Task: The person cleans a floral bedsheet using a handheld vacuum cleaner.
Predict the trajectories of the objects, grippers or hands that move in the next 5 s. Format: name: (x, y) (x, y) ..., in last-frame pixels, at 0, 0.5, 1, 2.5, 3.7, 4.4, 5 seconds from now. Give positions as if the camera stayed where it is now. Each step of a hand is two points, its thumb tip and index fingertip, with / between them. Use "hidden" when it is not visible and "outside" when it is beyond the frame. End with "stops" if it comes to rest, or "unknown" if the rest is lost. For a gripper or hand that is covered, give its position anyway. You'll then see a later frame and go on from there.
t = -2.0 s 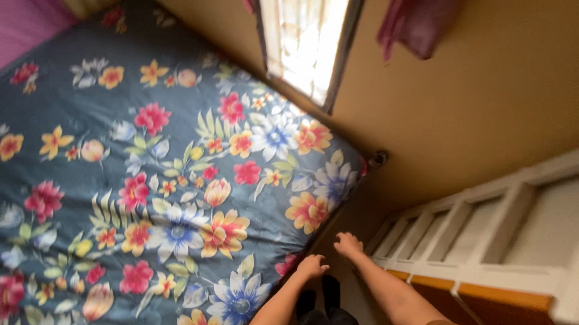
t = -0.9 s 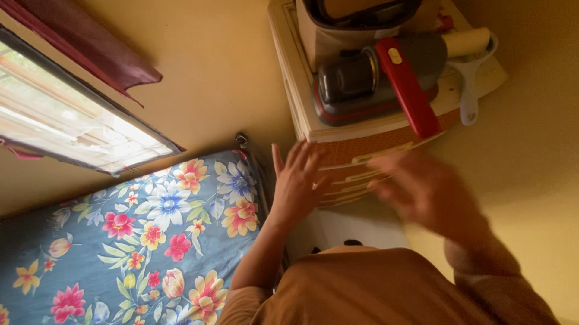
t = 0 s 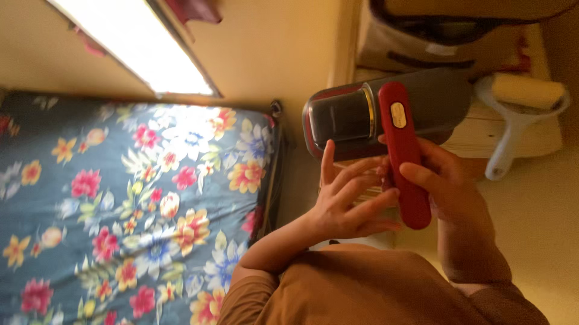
gray and red handheld vacuum cleaner: (387, 116) (262, 198) (224, 319) outside outside outside outside
left hand: (398, 222)/(393, 190) (210, 286)/(196, 284) outside outside outside outside outside
right hand: (407, 166)/(392, 139) (297, 225)/(281, 208) (248, 320)/(251, 308) outside outside outside outside

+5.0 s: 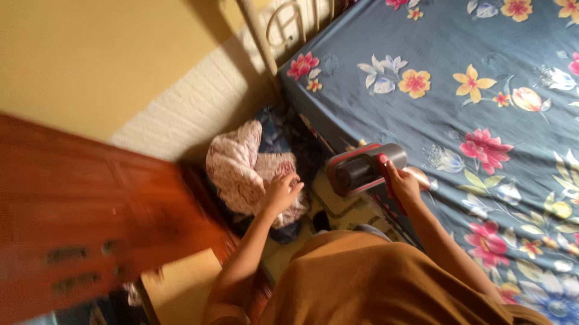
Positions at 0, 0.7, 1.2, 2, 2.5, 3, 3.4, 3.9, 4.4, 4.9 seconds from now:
gray and red handheld vacuum cleaner: (368, 169) (362, 110) (369, 84) (357, 69) (356, 78) (365, 101) (355, 88) (320, 46) (338, 72) (347, 85)
left hand: (302, 182)/(297, 175) (307, 137)/(307, 134) (275, 79)/(295, 76) (324, 77)/(323, 58) (319, 90)/(316, 76) (330, 130)/(331, 113) stops
right hand: (390, 161)/(388, 182) (376, 100)/(373, 119) (383, 73)/(383, 96) (359, 71)/(368, 80) (363, 73)/(364, 91) (369, 110)/(378, 110) (360, 95)/(369, 95) (321, 49)/(332, 51) (341, 78)/(352, 78) (351, 93)/(360, 91)

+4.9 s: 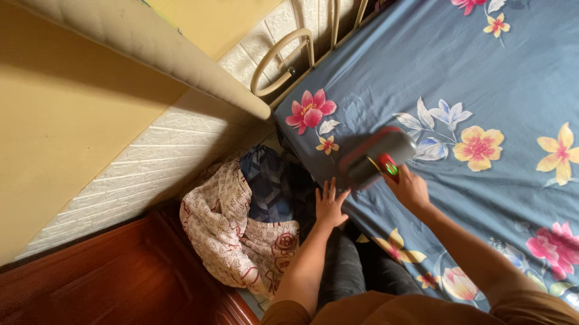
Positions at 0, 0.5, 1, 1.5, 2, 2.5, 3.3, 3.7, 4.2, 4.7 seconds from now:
gray and red handheld vacuum cleaner: (377, 159) (310, 98) (396, 151) (407, 130) (407, 15) (430, 120) (449, 61) outside (504, 73) (505, 20)
left hand: (346, 217)/(349, 189) (346, 217)/(349, 187) (334, 166)/(334, 151) (347, 148)/(338, 103) (347, 148)/(338, 105) (348, 149)/(337, 106) (348, 147)/(337, 104) (353, 146)/(337, 110) (419, 84)/(403, 48) (411, 88)/(399, 50)
right hand: (384, 176)/(398, 173) (311, 107)/(325, 101) (403, 170)/(416, 165) (408, 147)/(421, 152) (403, 20)/(418, 27) (431, 139)/(446, 145) (443, 72)/(455, 81) outside (505, 91)/(520, 93) (503, 34)/(516, 41)

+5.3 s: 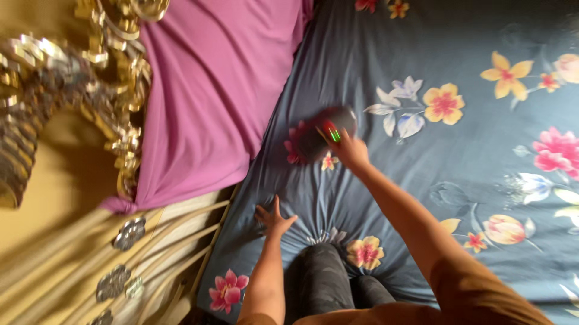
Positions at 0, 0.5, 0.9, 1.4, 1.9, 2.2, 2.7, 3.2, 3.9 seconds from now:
gray and red handheld vacuum cleaner: (325, 134) (363, 175) (331, 97) (335, 80) (414, 157) (394, 107) (352, 9) (393, 52) (423, 99)
left hand: (298, 219)/(275, 196) (302, 177)/(289, 147) (303, 181)/(291, 150) (305, 181)/(292, 150) (310, 138)/(301, 126) (332, 135)/(318, 107) stops
right hand: (328, 143)/(342, 136) (366, 194)/(379, 195) (332, 104)/(346, 107) (336, 88)/(352, 87) (413, 172)/(429, 175) (397, 123)/(411, 124) (353, 14)/(368, 14) (398, 64)/(411, 62) (427, 114)/(443, 114)

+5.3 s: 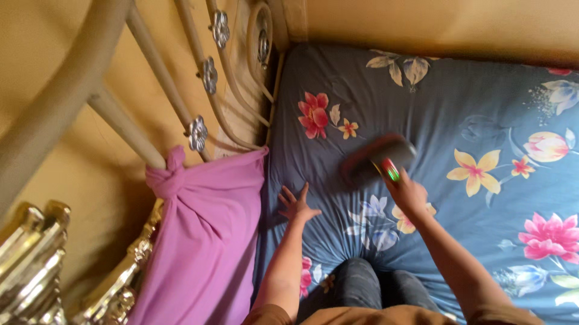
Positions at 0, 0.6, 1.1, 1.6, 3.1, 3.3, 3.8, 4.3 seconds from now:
gray and red handheld vacuum cleaner: (379, 162) (369, 128) (348, 73) (418, 131) (446, 81) (472, 115) (527, 193) (525, 96)
left hand: (321, 213)/(306, 182) (322, 215)/(306, 184) (321, 212)/(305, 182) (332, 187)/(315, 174) (390, 195)/(367, 163) stops
right hand: (386, 179)/(400, 177) (372, 141)/(386, 142) (350, 79)/(368, 76) (427, 143)/(441, 136) (451, 91)/(466, 86) (479, 126)/(495, 123) (529, 212)/(547, 215) (520, 107)/(538, 111)

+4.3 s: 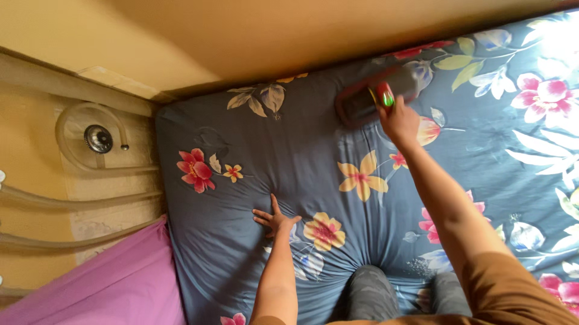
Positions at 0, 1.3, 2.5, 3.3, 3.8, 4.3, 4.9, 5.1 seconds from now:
gray and red handheld vacuum cleaner: (378, 95) (441, 163) (368, 191) (350, 228) (275, 230) (335, 245) (489, 273) (468, 255)
left hand: (301, 218)/(270, 195) (347, 276)/(310, 262) (351, 278)/(313, 263) outside/(299, 308) (333, 323)/(299, 306) (333, 324)/(299, 306) (333, 308)/(302, 305) (363, 283)/(337, 276)
right hand: (378, 106)/(395, 104) (463, 176)/(478, 166) (382, 200)/(392, 186) (367, 236)/(376, 222) (281, 238)/(289, 223) (345, 254)/(357, 242) (505, 295)/(517, 287) (482, 275)/(497, 268)

